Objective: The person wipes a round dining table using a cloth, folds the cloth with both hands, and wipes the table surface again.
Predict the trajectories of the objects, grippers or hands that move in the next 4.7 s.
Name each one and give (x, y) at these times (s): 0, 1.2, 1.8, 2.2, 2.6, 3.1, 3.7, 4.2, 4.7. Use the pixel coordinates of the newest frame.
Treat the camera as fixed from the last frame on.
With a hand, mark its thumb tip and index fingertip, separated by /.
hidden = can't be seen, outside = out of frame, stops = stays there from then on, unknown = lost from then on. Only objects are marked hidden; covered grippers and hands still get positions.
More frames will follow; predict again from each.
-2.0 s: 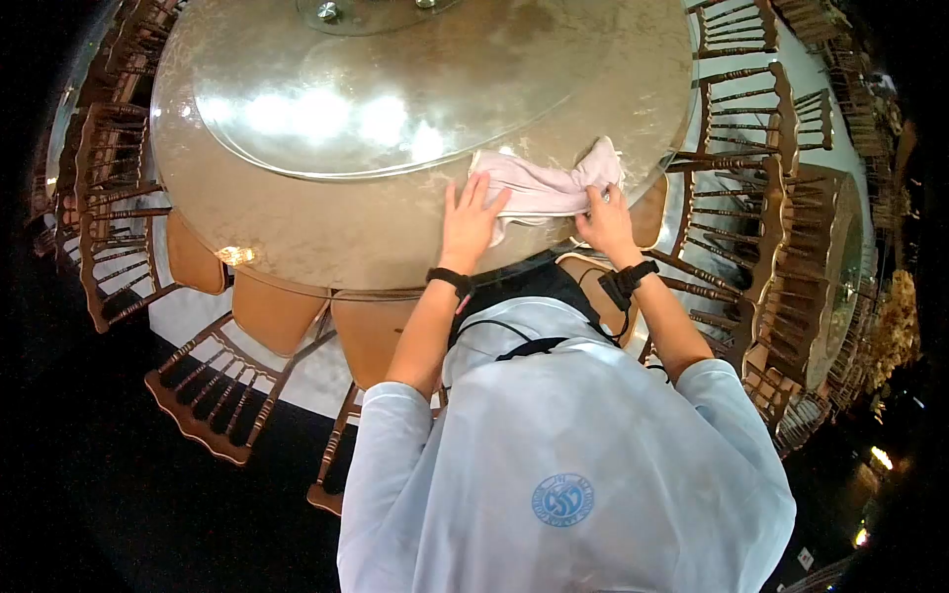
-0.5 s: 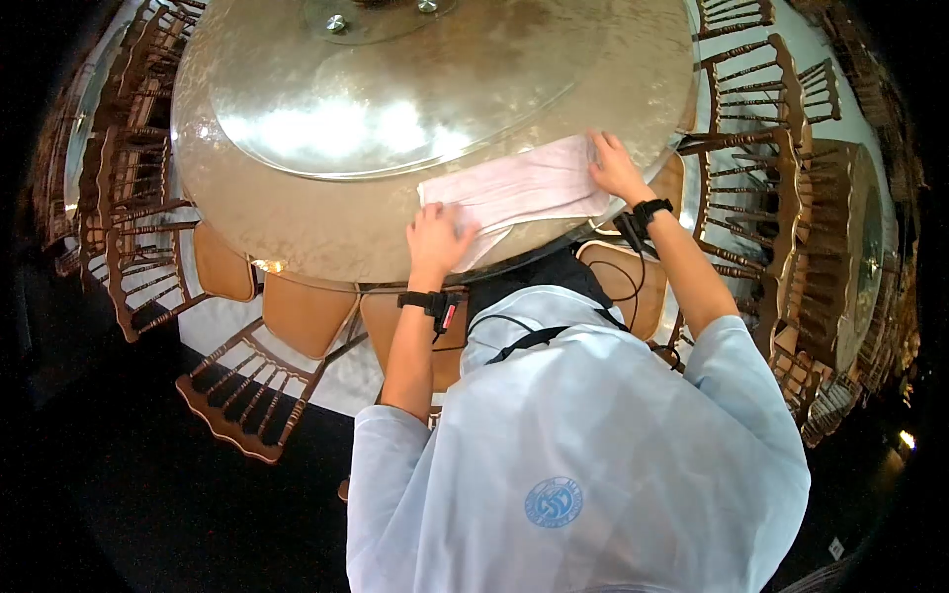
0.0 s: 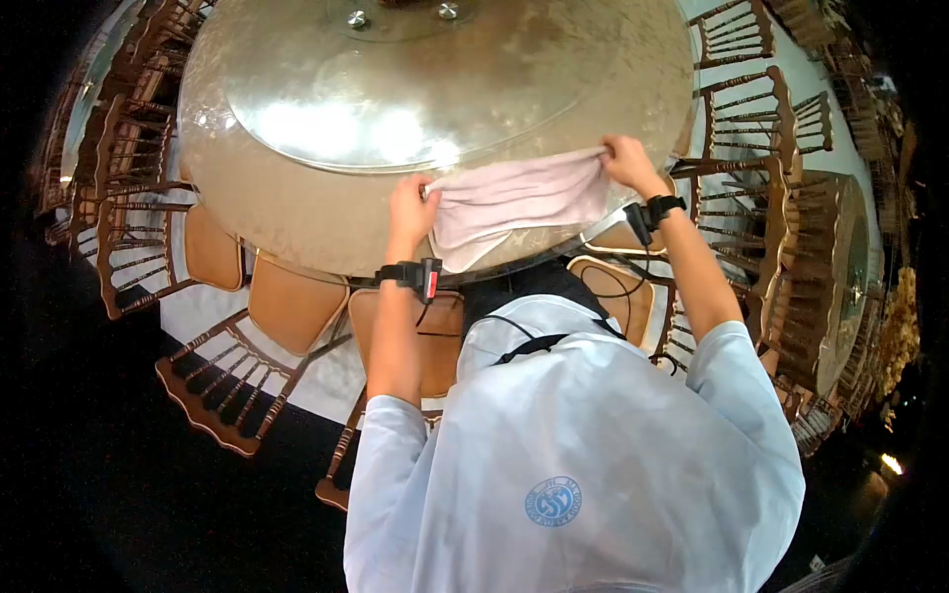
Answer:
pink cloth: (519, 200) (500, 215) (504, 215) (528, 109) (547, 114) (550, 121) (545, 118) (558, 129) (562, 123)
left hand: (434, 195)/(428, 187) (435, 243)/(420, 228) (428, 238)/(422, 231) (352, 119)/(354, 102) (358, 69)/(357, 59) (355, 64)/(359, 72) (352, 54)/(368, 66) (398, 84)/(393, 68) (358, 61)/(367, 82)
right hand: (606, 152)/(603, 143) (587, 204)/(593, 193) (601, 179)/(601, 177) (687, 87)/(680, 77) (716, 84)/(707, 75) (726, 89)/(714, 78) (710, 73)/(697, 78) (712, 99)/(701, 82) (734, 95)/(713, 95)

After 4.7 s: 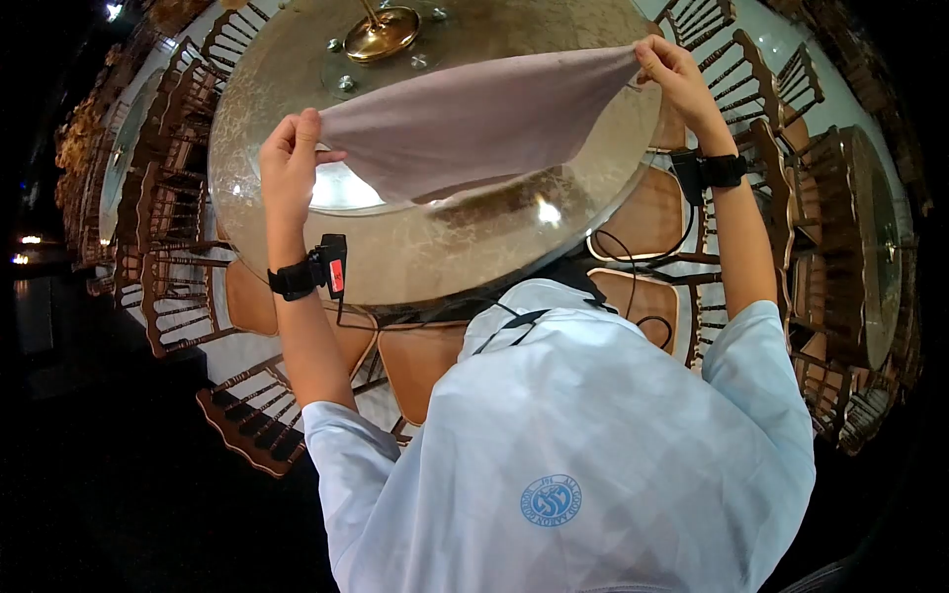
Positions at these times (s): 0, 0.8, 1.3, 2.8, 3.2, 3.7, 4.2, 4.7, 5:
pink cloth: (477, 123) (470, 133) (452, 129) (433, 131) (421, 121) (420, 155) (446, 182) (445, 170) (442, 169)
left hand: (313, 114)/(327, 128) (332, 136)/(330, 124) (274, 130)/(288, 132) (273, 161)/(278, 174) (256, 153)/(264, 164) (253, 214)/(258, 224) (299, 163)/(304, 168) (343, 156)/(347, 161) (332, 158)/(335, 160)
right hand: (642, 49)/(630, 60) (613, 66)/(609, 61) (614, 34)/(600, 38) (591, 37)/(583, 39) (589, 15)/(580, 14) (612, 48)/(607, 50) (549, 45)/(549, 51) (505, 62)/(507, 74) (508, 56)/(508, 67)

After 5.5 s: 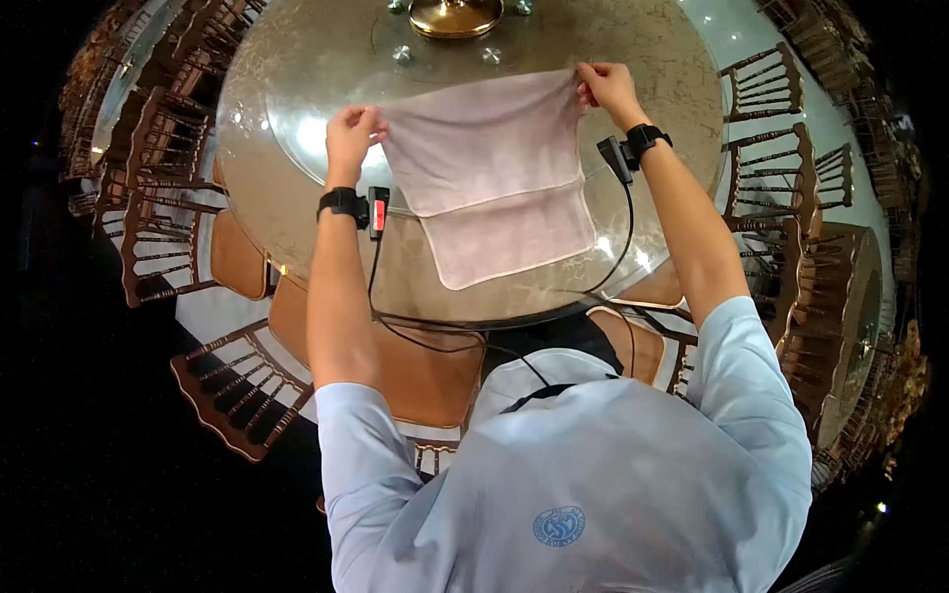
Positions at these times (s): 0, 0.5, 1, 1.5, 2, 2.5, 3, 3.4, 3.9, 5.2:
pink cloth: (492, 175) (485, 133) (489, 155) (487, 160) (487, 162) (486, 166) (490, 165) (495, 172) (487, 140) (486, 143)
left hand: (374, 109)/(376, 111) (378, 71)/(378, 74) (386, 120)/(386, 123) (398, 161)/(394, 163) (395, 168)/(391, 168) (408, 212)/(396, 230) (432, 222)/(428, 230) (421, 232)/(417, 238) (389, 144)/(397, 144) (402, 131)/(394, 136)
right hand: (580, 67)/(577, 78) (559, 24)/(557, 36) (575, 83)/(568, 85) (569, 120)/(567, 118) (568, 132)/(568, 129) (579, 183)/(590, 187) (575, 193)/(579, 198) (591, 200)/(596, 203) (585, 110)/(574, 109) (555, 95)/(557, 98)

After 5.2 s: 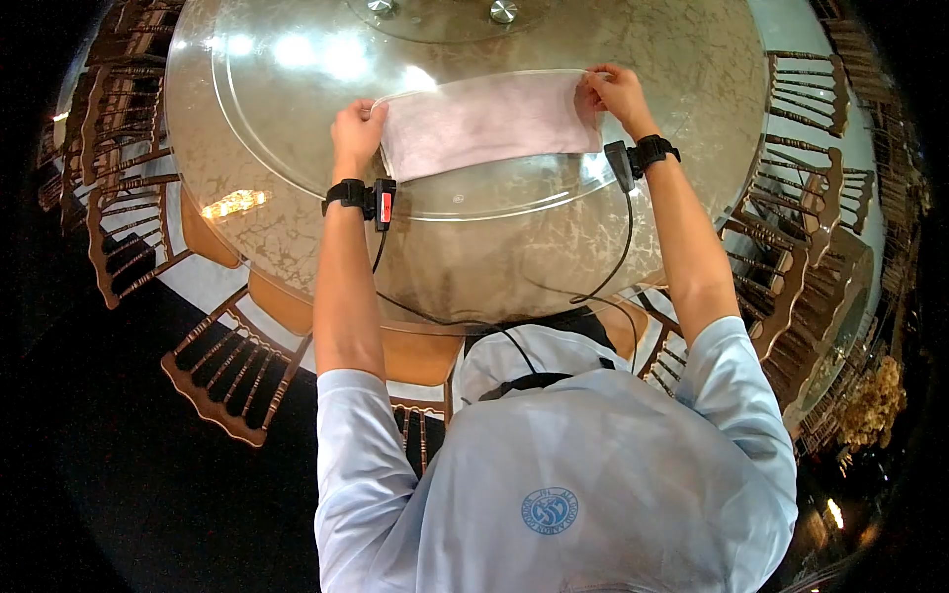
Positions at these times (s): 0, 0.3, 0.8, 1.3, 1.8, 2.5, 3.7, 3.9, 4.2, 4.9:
pink cloth: (489, 122) (484, 123) (487, 118) (499, 185) (514, 279) (513, 264) (496, 189) (504, 222) (530, 264) (508, 258)
left hand: (385, 107)/(375, 108) (381, 113)/(367, 103) (405, 169)/(416, 149) (420, 239)/(422, 230) (423, 279)/(422, 257) (487, 291)/(452, 264) (466, 218)/(429, 185) (477, 247)/(440, 214) (508, 295)/(474, 265) (477, 281)/(444, 253)
right hand: (585, 74)/(586, 74) (576, 101)/(578, 89) (580, 138)/(569, 125) (593, 204)/(589, 196) (609, 251)/(604, 230) (555, 289)/(559, 260) (541, 214)/(545, 178) (550, 241)/(554, 207) (575, 287)/(578, 256) (539, 283)/(548, 249)

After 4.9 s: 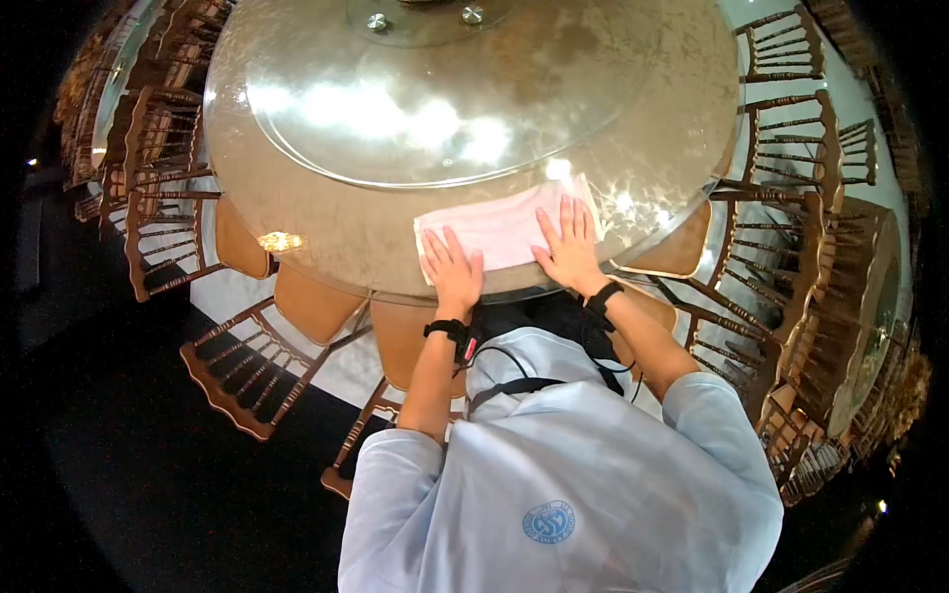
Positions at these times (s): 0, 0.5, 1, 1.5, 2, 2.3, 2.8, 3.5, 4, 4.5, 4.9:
pink cloth: (506, 228) (459, 172) (466, 186) (559, 237) (525, 245) (446, 251) (380, 204) (428, 215) (568, 239) (580, 239) (598, 220)
left hand: (478, 254)/(443, 228) (435, 187)/(398, 175) (447, 212)/(413, 191) (538, 266)/(503, 233) (496, 277)/(472, 245) (436, 279)/(405, 254) (382, 232)/(350, 216) (429, 242)/(398, 216) (563, 268)/(539, 230) (561, 269)/(535, 231) (583, 244)/(549, 201)
right hand: (538, 248)/(541, 211) (485, 186)/(487, 151) (502, 201)/(502, 166) unknown

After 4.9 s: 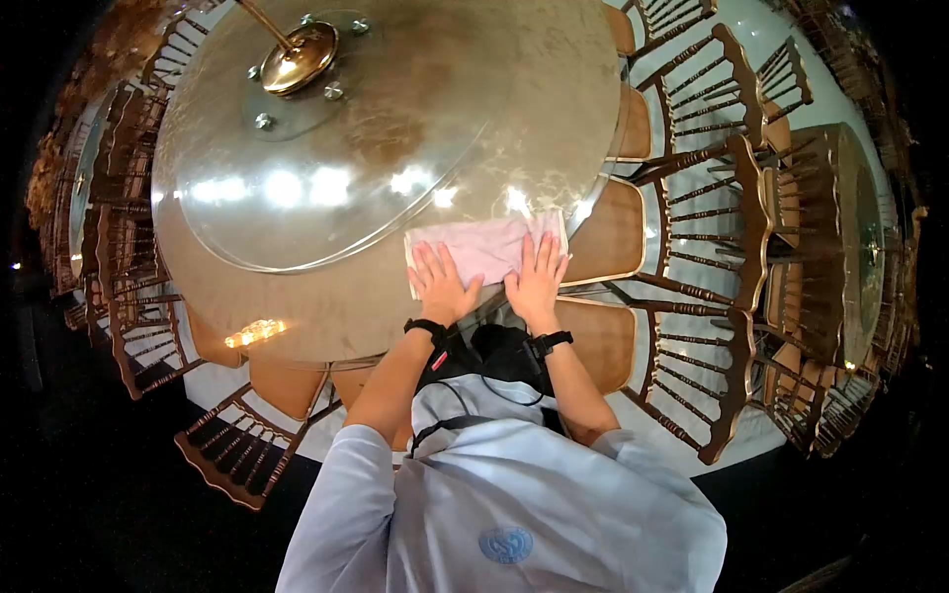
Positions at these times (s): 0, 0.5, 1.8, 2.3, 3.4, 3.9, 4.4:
pink cloth: (486, 251) (514, 203) (542, 109) (539, 95) (540, 137) (518, 188) (419, 276)
left hand: (479, 278)/(436, 246) (505, 223)/(467, 181) (540, 113)/(499, 91) (540, 106)/(503, 82) (532, 143)/(515, 116) (499, 200)/(485, 169) (396, 309)/(374, 283)
right hand: (512, 273)/(530, 238) (541, 230)/(554, 196) (550, 133)/(568, 103) (553, 121)/(565, 89) (536, 172)/(559, 147) (515, 225)/(533, 193) (458, 315)/(442, 264)

